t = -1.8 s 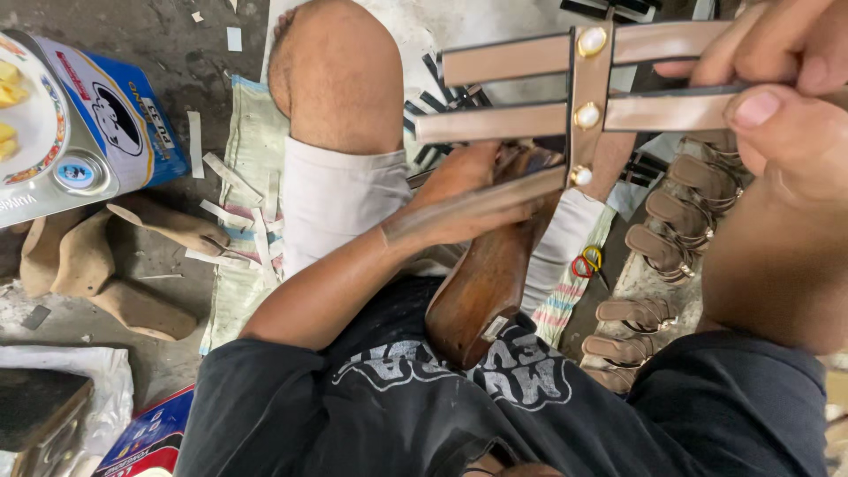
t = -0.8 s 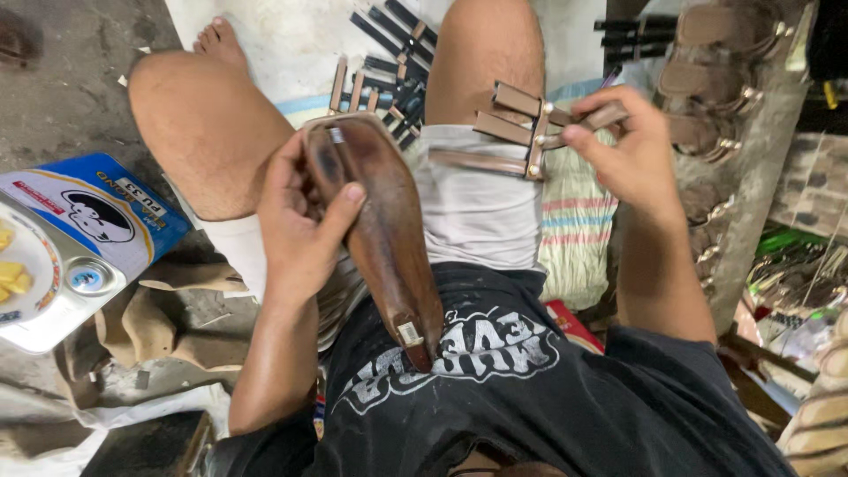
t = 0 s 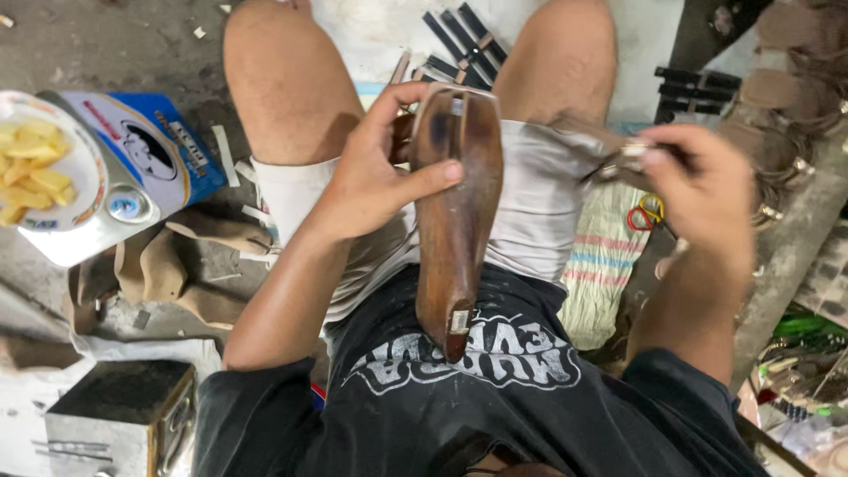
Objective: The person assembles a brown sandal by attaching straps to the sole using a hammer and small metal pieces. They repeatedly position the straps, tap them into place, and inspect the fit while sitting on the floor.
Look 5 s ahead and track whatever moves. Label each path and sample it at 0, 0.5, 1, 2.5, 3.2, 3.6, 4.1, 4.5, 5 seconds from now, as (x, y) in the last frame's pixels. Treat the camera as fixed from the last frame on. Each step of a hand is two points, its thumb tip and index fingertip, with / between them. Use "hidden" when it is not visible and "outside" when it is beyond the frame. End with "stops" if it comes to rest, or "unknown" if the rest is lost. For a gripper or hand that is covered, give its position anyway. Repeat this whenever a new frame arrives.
dark wooden shoe last: (454, 219) (460, 231) (462, 224) (492, 241) (482, 241) (455, 233) (440, 245) (440, 249) (445, 239)
brown strap upper with pearl studs: (616, 156) (497, 208) (497, 202) (531, 250) (496, 255) (459, 248) (431, 281) (428, 289) (441, 259)
brown sandal sole: (457, 89) (482, 87) (501, 82) (537, 121) (505, 120) (476, 115) (447, 147) (446, 160) (451, 126)
left hand: (460, 177)/(440, 97) (462, 191)/(460, 89) (466, 152)/(475, 82) (449, 164)/(456, 157) (437, 158)/(427, 139) (442, 196)/(448, 156) (427, 242)/(460, 163) (425, 248)/(461, 173) (382, 195)/(448, 178)
right hand: (645, 153)/(644, 145) (517, 162)/(519, 143) (510, 169)/(528, 144) (589, 200)/(598, 200) (552, 203)/(574, 207) (519, 205)/(540, 202) (537, 220)/(530, 209) (529, 205)/(524, 180) (518, 202)/(504, 189)

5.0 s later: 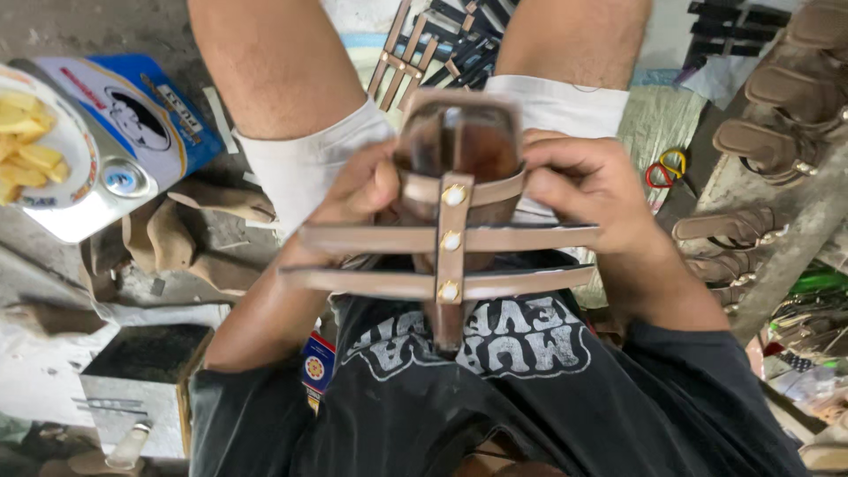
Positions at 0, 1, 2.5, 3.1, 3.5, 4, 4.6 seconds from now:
dark wooden shoe last: (454, 219) (425, 213) (527, 264) (557, 257) (547, 298) (457, 187) (427, 208)
brown strap upper with pearl studs: (450, 238) (391, 199) (583, 217) (609, 238) (609, 281) (466, 179) (394, 194)
brown sandal sole: (460, 102) (401, 77) (511, 192) (542, 206) (548, 241) (476, 41) (467, 125)
left hand: (391, 182)/(457, 155) (365, 235)/(409, 204) (479, 255)/(470, 229) (474, 260)/(479, 265) (496, 296)/(517, 244) (452, 250)/(454, 169) (371, 156)/(428, 156)
right hand: (528, 180)/(514, 165) (501, 241)/(497, 221) (592, 116)/(584, 119) (677, 127)/(642, 119) (669, 225)/(630, 208) (572, 147)/(576, 116) (503, 213)/(500, 195)

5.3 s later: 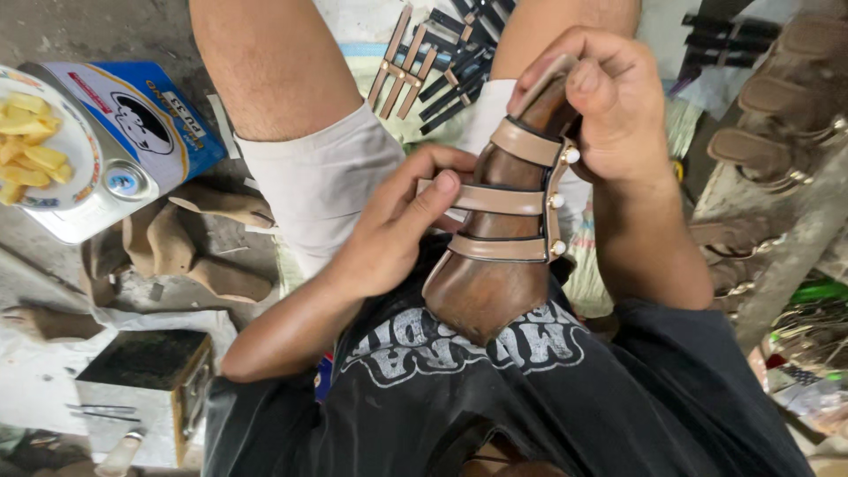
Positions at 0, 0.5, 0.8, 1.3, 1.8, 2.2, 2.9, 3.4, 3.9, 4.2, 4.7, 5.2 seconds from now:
dark wooden shoe last: (506, 223) (531, 232) (536, 285) (524, 8) (489, 19) (471, 1) outside (465, 0) (470, 3) (458, 18) (446, 30) (448, 34)
brown strap upper with pearl studs: (543, 201) (565, 218) (542, 285) (501, 19) (542, 24) (525, 5) (518, 5) (517, 3) (518, 7) (500, 22) (481, 34) (487, 40)
brown sandal sole: (497, 146) (519, 193) (533, 240) (512, 56) (497, 60) (475, 44) (471, 42) (471, 43) (469, 43) (454, 60) (442, 66) (449, 72)
cobbler's hammer: hidden hidden hidden hidden hidden (651, 103) (584, 111) (635, 188) (588, 158) (601, 173) (581, 149) (668, 176)
left hand: (446, 177)/(469, 174) (488, 199)/(478, 211) (494, 260)/(542, 234) (456, 90)/(436, 8) (415, 60)/(386, 35) (400, 23)/(377, 0) (407, 21)/outside (408, 17)/outside (395, 23)/(372, 5) (374, 36)/(350, 19) (355, 52)/(335, 36) (365, 63)/(344, 37)
right hand: (593, 88)/(541, 91) (680, 110)/(605, 108) (708, 217)/(598, 187) (525, 126)/(527, 144) (503, 121)/(504, 142) (674, 82)/(639, 83) (550, 120)/(521, 137) (557, 175)/(542, 181) (589, 222)/(581, 208) (576, 188)/(558, 191) (601, 185)/(554, 186) (602, 158)/(573, 158)

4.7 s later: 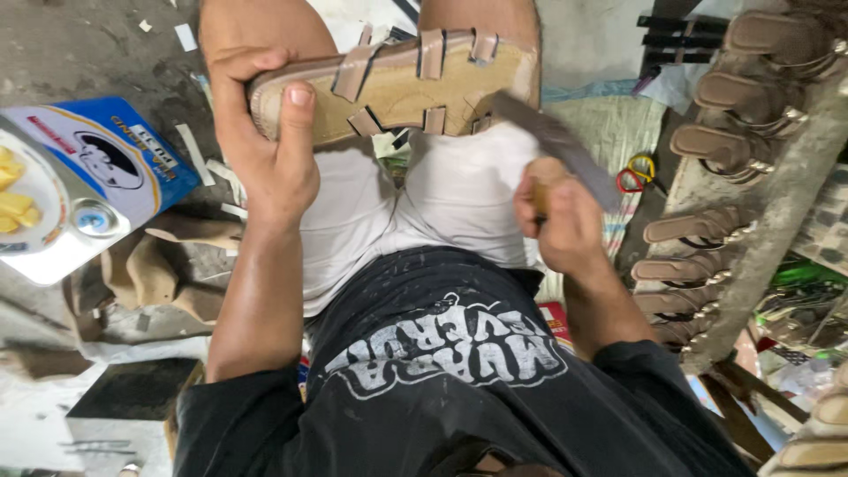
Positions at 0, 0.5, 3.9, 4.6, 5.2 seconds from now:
dark wooden shoe last: (395, 53) (398, 57) (319, 4) outside (351, 1)
brown strap upper with pearl studs: (432, 56) (438, 61) outside outside outside
brown sandal sole: (395, 90) (402, 95) (341, 39) (418, 23) (383, 41)
cobbler's hammer: (553, 159) (638, 185) (488, 133) stops
left hand: (300, 83)/(279, 66) (313, 92)/(289, 66) (152, 10)/outside (344, 77)/(313, 26) (263, 145)/(236, 140)
right hand: (569, 201)/(525, 200) (564, 176)/(538, 175) outside (628, 3)/outside (744, 17)/(754, 4)

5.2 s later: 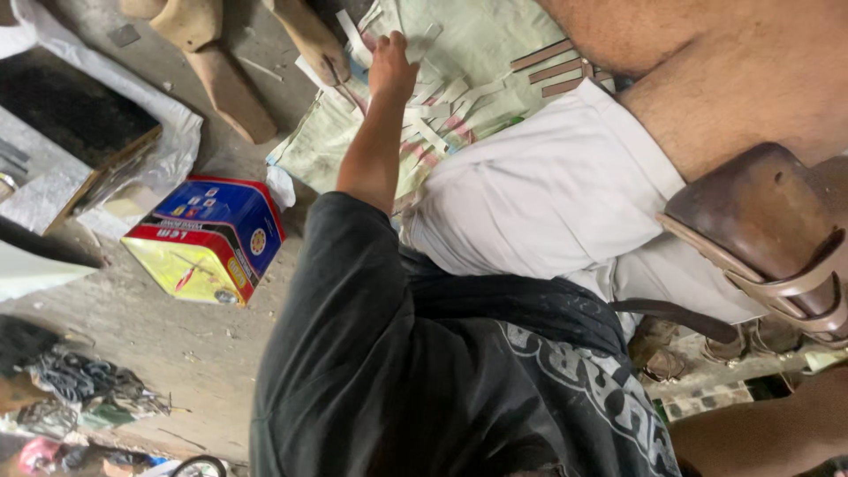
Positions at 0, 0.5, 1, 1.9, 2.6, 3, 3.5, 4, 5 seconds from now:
dark wooden shoe last: (775, 232) (775, 232) (775, 232) (775, 232) (775, 232) (775, 232) outside (829, 209) (815, 215)
brown strap upper with pearl studs: (811, 294) (811, 294) (811, 294) (811, 294) (811, 294) (811, 294) outside outside (845, 258)
brown sandal sole: (749, 281) (749, 281) (749, 281) (749, 281) (749, 281) (749, 281) (821, 257) (791, 238) (782, 244)
cobbler's hammer: (676, 318) (676, 318) (676, 318) (676, 318) (676, 318) (676, 318) (676, 318) (626, 315) (713, 357)
white strip: hidden (486, 60) (636, 218) (765, 340) outside outside (742, 242) (786, 257) (768, 244)
left hand: (423, 50)/(406, 20) (475, 94)/(463, 63) (576, 285)/(594, 227) (643, 392)/(749, 387) outside (649, 200)/(734, 148) (804, 218)/(837, 151) (770, 198)/(814, 139) (764, 194)/(801, 134)
right hand: (819, 350)/(832, 349) (669, 317)/(694, 320) (599, 299)/(640, 290) (685, 393)/(708, 388) outside outside (785, 293)/(793, 282) (600, 328)/(643, 321) (694, 332)/(693, 318)

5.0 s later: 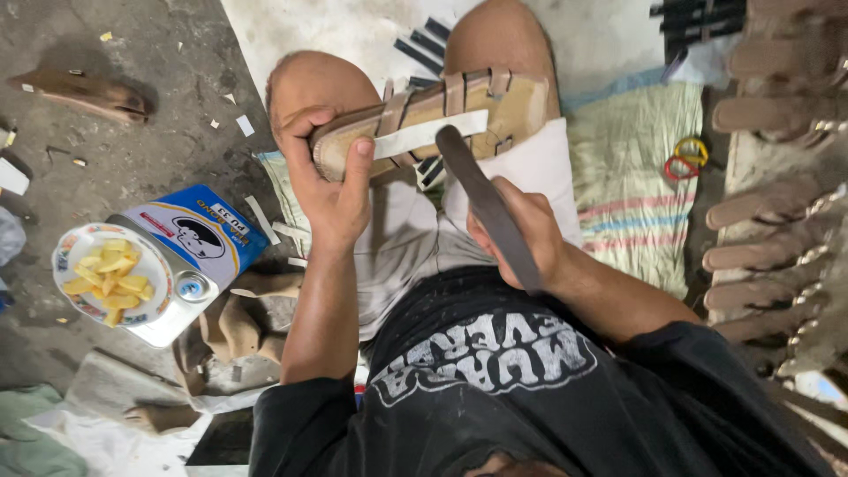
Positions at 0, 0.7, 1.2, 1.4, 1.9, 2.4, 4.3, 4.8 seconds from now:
dark wooden shoe last: (427, 98) (417, 131) (433, 143) (482, 196) (367, 197) (451, 260) (504, 228) (513, 219)
brown strap upper with pearl studs: (454, 94) (462, 96) (485, 121) (534, 188) (216, 98) (392, 90) hidden hidden
brown sandal sole: (431, 127) (433, 130) (447, 124) (498, 151) (246, 111) (394, 80) hidden hidden
cobbler's hammer: (490, 212) (566, 170) (586, 242) (626, 230) stops
white strip: (428, 135) (417, 131) (452, 115) hidden hidden hidden hidden hidden
left hand: (364, 138)/(326, 117) (368, 132)/(327, 111) (438, 164)/(468, 61) (496, 221)/(465, 63) (131, 119)/(168, 25) (289, 96)/(436, 38) (481, 182)/(477, 160) (482, 174)/(477, 151)
right hand: (479, 210)/(472, 203) (525, 185)/(508, 170) (547, 234)/(563, 205) (508, 254)/(533, 167) (477, 276)/(457, 206) (487, 231)/(458, 202) unknown

